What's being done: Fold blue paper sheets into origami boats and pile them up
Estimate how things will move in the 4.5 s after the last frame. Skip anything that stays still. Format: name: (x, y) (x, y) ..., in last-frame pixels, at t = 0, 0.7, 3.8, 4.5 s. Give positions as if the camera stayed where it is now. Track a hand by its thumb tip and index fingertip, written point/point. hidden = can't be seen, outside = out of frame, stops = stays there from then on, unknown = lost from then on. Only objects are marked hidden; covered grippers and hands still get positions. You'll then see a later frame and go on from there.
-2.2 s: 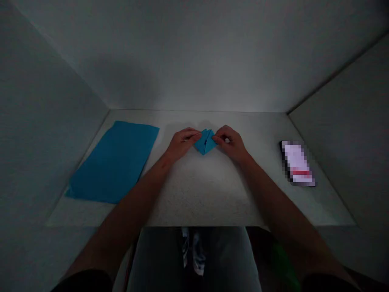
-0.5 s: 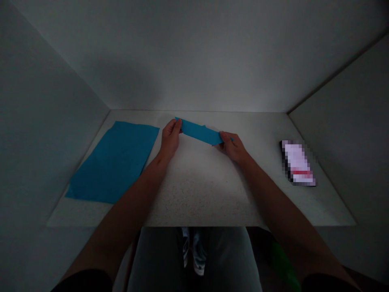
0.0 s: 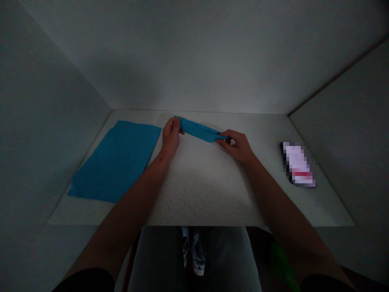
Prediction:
blue origami paper boat: (200, 131) (278, 111) hidden (278, 120)
blue origami paper sheet: (117, 161) (117, 161) (224, 146) (209, 136)
right hand: (216, 141)/(216, 139) (271, 127)/(265, 127) (260, 93)/(260, 105) (228, 134)/(228, 131)

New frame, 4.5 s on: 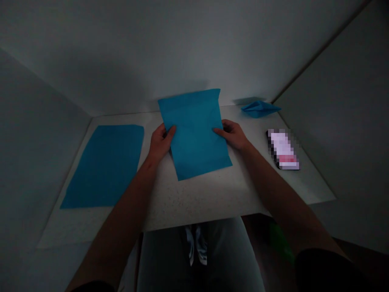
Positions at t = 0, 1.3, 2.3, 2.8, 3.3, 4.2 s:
blue origami paper sheet: (196, 134) (199, 142) (198, 149) (203, 150) (206, 141) (190, 139)
left hand: (176, 126)/(175, 124) (174, 128)/(171, 128) (182, 135)/(179, 127) (200, 160)/(198, 142) (200, 147)/(187, 119) (170, 128)/(169, 127)
right hand: (214, 129)/(215, 126) (220, 123)/(222, 125) (212, 131)/(213, 123) (211, 132)/(211, 125) (219, 122)/(219, 114) (199, 164)/(195, 170)

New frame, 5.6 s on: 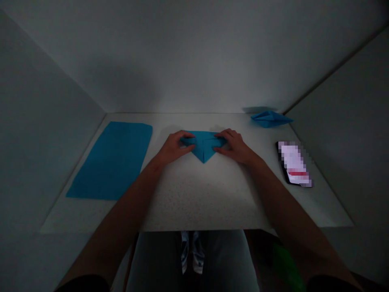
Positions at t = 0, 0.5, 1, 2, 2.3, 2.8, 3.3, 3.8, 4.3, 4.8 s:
left hand: (193, 146)/(194, 139) (198, 153)/(196, 148) (194, 153)/(199, 145) (200, 157)/(200, 146) (200, 157)/(199, 142) (194, 146)/(195, 128) (195, 152)/(192, 128) (194, 148)/(195, 146) (193, 148)/(191, 140) (198, 157)/(195, 131)
right hand: (213, 149)/(213, 136) (209, 153)/(210, 144) (213, 145)/(217, 138) (210, 146)/(213, 140) (210, 149)/(209, 142) (209, 157)/(205, 148) (214, 151)/(210, 145) (212, 156)/(211, 150) (214, 153)/(221, 149) (226, 131)/(231, 131)

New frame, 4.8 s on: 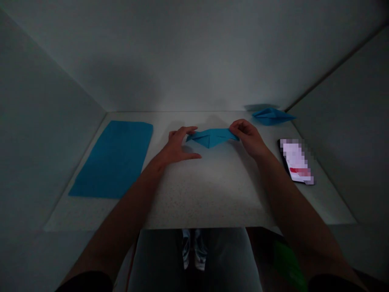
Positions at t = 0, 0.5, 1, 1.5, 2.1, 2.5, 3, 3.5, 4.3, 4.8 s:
blue origami paper sheet: (211, 137) (214, 139) (207, 131) (208, 128) (206, 127) (207, 126) (207, 123) (207, 122) (211, 118) (206, 127)
left hand: (199, 156)/(196, 130) (194, 141)/(195, 133) (191, 134)/(188, 131) (190, 131)/(178, 124) (187, 130)/(183, 127) (182, 130)/(187, 123) (190, 134)/(187, 129) (188, 130)/(180, 131) (187, 132)/(185, 127) (186, 129)/(182, 128)
right hand: (227, 129)/(233, 129) (227, 128)/(225, 131) (225, 131)/(225, 131) (227, 127)/(234, 126) (226, 129)/(229, 126) (231, 131)/(227, 124) (227, 135)/(228, 128) (228, 130)/(237, 131) (235, 125)/(246, 121) (228, 130)/(230, 126)

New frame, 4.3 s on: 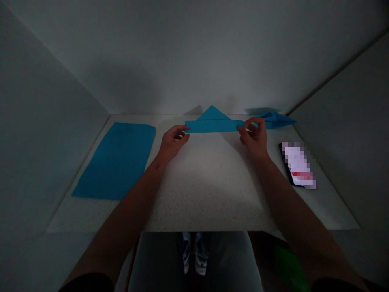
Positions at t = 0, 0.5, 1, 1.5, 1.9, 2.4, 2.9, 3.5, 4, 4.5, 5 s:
blue origami paper sheet: (213, 121) (208, 130) (210, 137) (210, 136) (206, 136) (205, 140) (203, 142) (206, 145) (209, 148) (208, 151) (208, 155)
left hand: (189, 134)/(187, 130) (189, 131)/(184, 130) (190, 129)/(188, 130) (192, 134)/(189, 136) (190, 129)/(182, 136) (191, 130)/(185, 128) (189, 130)/(185, 129) (191, 134)/(188, 133) (196, 139)/(191, 138) (198, 137)/(199, 129) (206, 148)/(206, 136)
right hand: (237, 128)/(248, 124) (229, 134)/(232, 129) (234, 130)/(236, 131) (235, 128)/(235, 130) (235, 130)/(228, 129) (228, 134)/(228, 132) (225, 143)/(224, 136) (225, 141)/(222, 136) (226, 138)/(224, 136) (219, 141)/(219, 131) (207, 148)/(210, 133)

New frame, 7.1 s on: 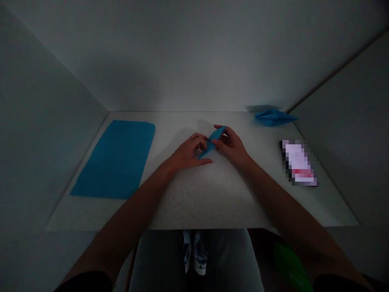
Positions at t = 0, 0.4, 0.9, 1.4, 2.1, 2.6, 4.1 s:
blue origami paper sheet: (211, 141) (209, 144) (204, 140) (205, 141) (208, 128) (208, 136) (246, 117)
left hand: (211, 160)/(204, 150) (210, 155)/(206, 139) (196, 140)/(196, 132) (203, 141)/(198, 133) (189, 124)/(183, 129) (203, 138)/(195, 135) (177, 118)/(186, 125)
right hand: (212, 141)/(213, 128) (207, 149)/(205, 131) (214, 140)/(209, 130) (212, 141)/(212, 134) (225, 129)/(229, 132) (217, 137)/(226, 133) (259, 121)/(257, 123)

